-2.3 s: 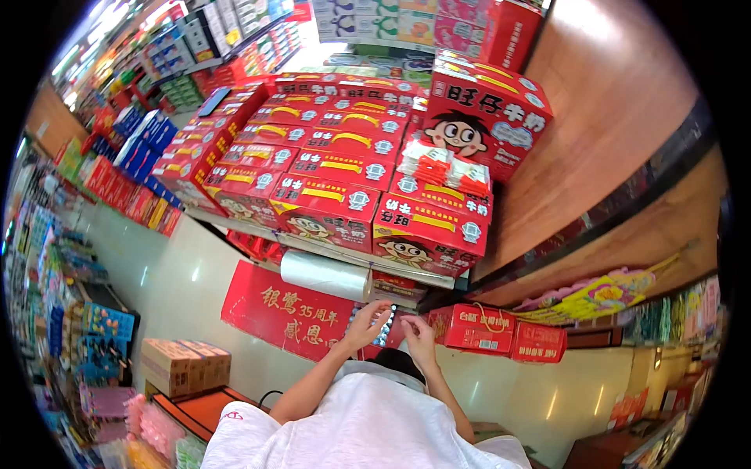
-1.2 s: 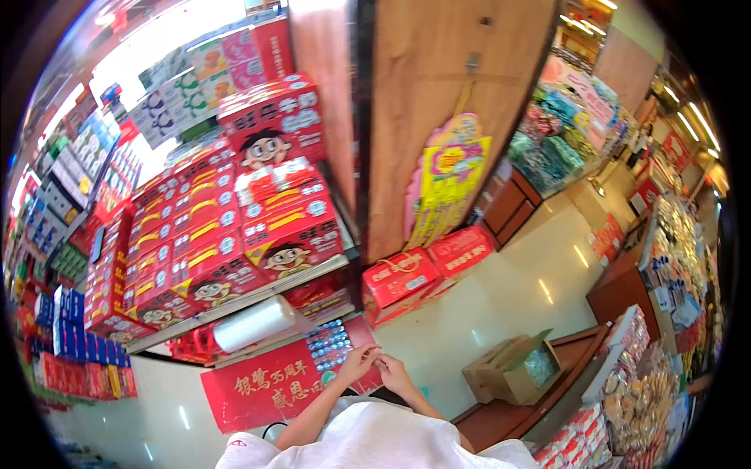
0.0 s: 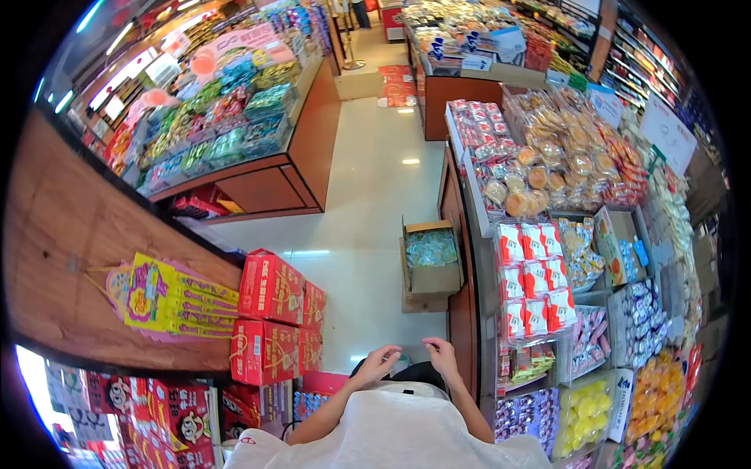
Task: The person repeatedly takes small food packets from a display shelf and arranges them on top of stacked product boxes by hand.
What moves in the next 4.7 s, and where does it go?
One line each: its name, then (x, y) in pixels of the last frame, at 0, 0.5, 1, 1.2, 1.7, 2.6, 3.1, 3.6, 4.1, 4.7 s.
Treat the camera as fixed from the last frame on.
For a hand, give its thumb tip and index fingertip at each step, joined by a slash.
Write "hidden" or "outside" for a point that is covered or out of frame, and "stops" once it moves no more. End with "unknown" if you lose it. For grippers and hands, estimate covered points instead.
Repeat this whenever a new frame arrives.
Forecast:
red and white snack packet: (513, 319) (513, 319) (513, 319) (513, 319) (513, 319) (528, 319) (514, 311) (487, 312) (412, 323) (367, 350)
left hand: (398, 356)/(399, 351) (392, 321)/(394, 318) (414, 318)/(418, 316) (435, 314)/(438, 312) (515, 311)/(521, 305) (540, 319)/(544, 305) (522, 302)/(523, 293) (488, 323)/(488, 309) (420, 340)/(421, 330) (344, 366)/(346, 354)
right hand: (426, 344)/(423, 340) (433, 345)/(431, 341) (439, 345)/(438, 341) (460, 336)/(459, 333) (541, 323)/(550, 319) (552, 321)/(573, 306) (520, 320)/(530, 301) (476, 335)/(496, 309) (419, 340)/(432, 311) (376, 348)/(372, 339)

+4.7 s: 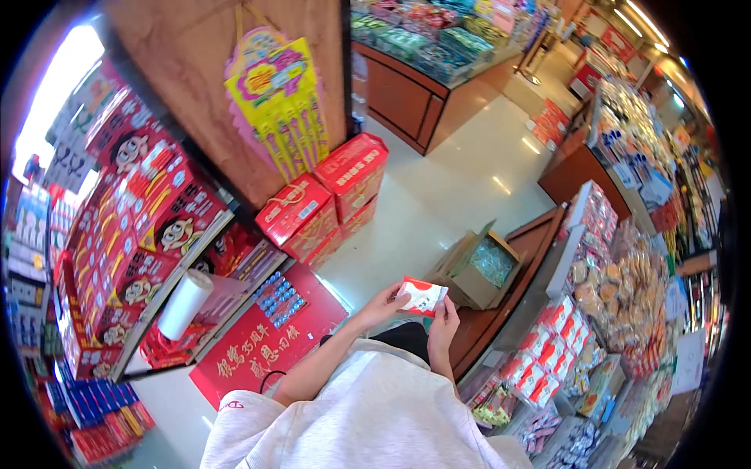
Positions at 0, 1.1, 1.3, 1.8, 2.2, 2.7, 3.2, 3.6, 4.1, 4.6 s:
red and white snack packet: (421, 297) (370, 254) (358, 244) (336, 248) (298, 242) (191, 216) (148, 200) stops
left hand: (411, 296)/(414, 287) (359, 255)/(357, 252) (348, 246)/(344, 245) (326, 252)/(322, 253) (283, 244)/(281, 242) (175, 227)/(174, 224) (137, 210)/(135, 216) stops
right hand: (441, 303)/(441, 292) (385, 244)/(381, 240) (376, 236)/(371, 234) (349, 236)/(345, 234) (310, 231)/(306, 229) (199, 201)/(199, 199) (155, 188)/(152, 183) (153, 191)/(150, 184) (155, 190)/(154, 188) (156, 191)/(156, 186)

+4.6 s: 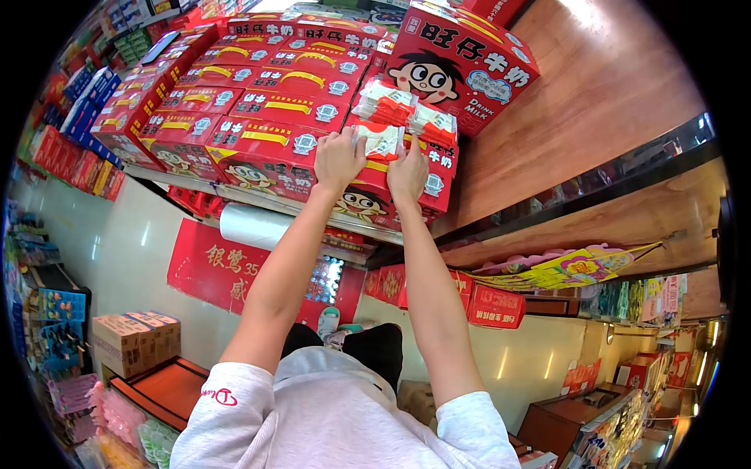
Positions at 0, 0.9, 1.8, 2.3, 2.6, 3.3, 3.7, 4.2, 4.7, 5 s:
left hand: (364, 139)/(353, 137) (364, 138)/(351, 137) (371, 146)/(354, 126) (381, 154)/(356, 127) (380, 152)/(356, 126) (367, 141)/(353, 131) (431, 299)/(426, 296) (457, 418)/(461, 413) outside/(442, 468) outside
right hand: (401, 154)/(404, 147) (400, 150)/(402, 145) (395, 148)/(400, 153) (395, 156)/(398, 149) (401, 159)/(399, 153) (409, 359)/(408, 353) (434, 385)/(434, 381) (433, 444)/(433, 441) outside outside

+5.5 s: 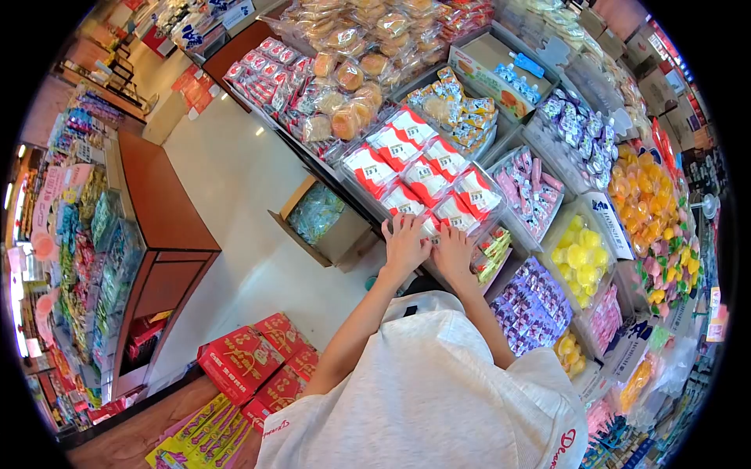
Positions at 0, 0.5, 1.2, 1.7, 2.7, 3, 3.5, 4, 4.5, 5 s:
red and white snack packet: (429, 230) (432, 227) (375, 288) (317, 349) outside outside outside outside stops
left hand: (425, 241)/(422, 221) (420, 235)/(420, 219) (363, 293)/(362, 285) (293, 367)/(300, 361) outside outside outside outside outside outside
right hand: (434, 246)/(444, 225) (432, 242)/(438, 229) (373, 300)/(368, 299) (319, 356)/(317, 349) outside outside outside outside outside outside

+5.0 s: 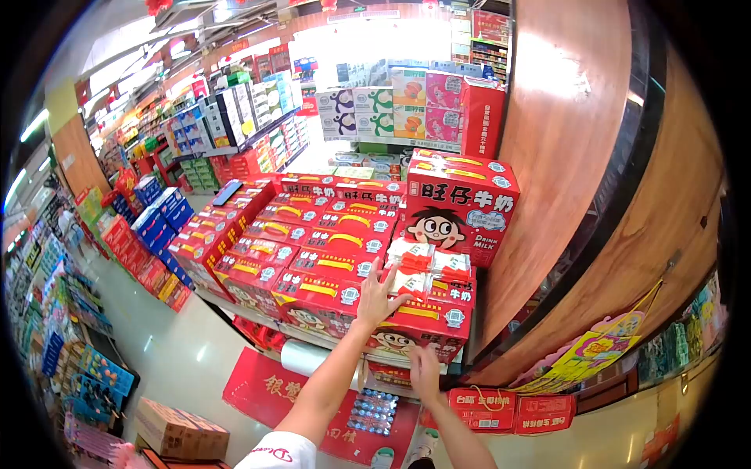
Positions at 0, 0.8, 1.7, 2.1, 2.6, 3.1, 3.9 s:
left hand: (410, 296)/(396, 264) outside/(455, 466) outside outside unknown
right hand: (412, 358)/(413, 353) outside outside outside unknown

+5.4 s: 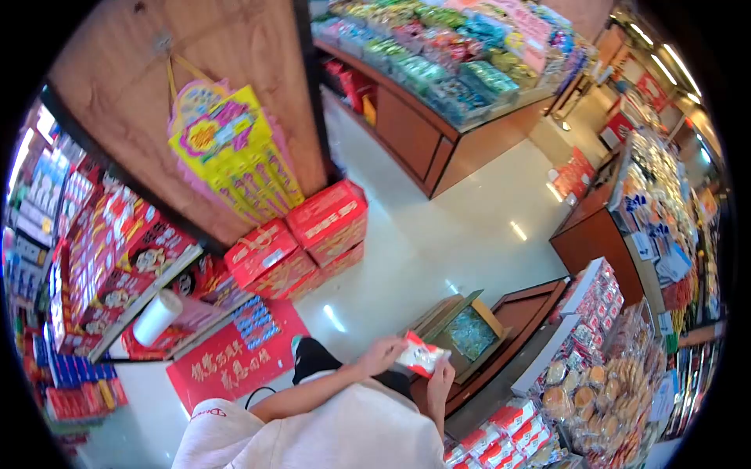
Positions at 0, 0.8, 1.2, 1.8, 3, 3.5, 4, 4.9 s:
red and white snack packet: (421, 355) (264, 282) (182, 263) (139, 210) (144, 202) stops
left hand: (405, 346)/(399, 351) (239, 285)/(248, 293) (166, 270)/(173, 268) (139, 220)/(127, 209) (136, 218)/(132, 212) (135, 216)/(130, 207) (151, 232)/(146, 233) (296, 323)/(305, 316)
right hand: (445, 357)/(428, 360) (273, 281)/(277, 272) (187, 267)/(188, 251) (141, 216)/(140, 200) (145, 209)/(147, 200) (146, 208)/(148, 199) (198, 287)/(193, 278) (295, 319)/(294, 311)

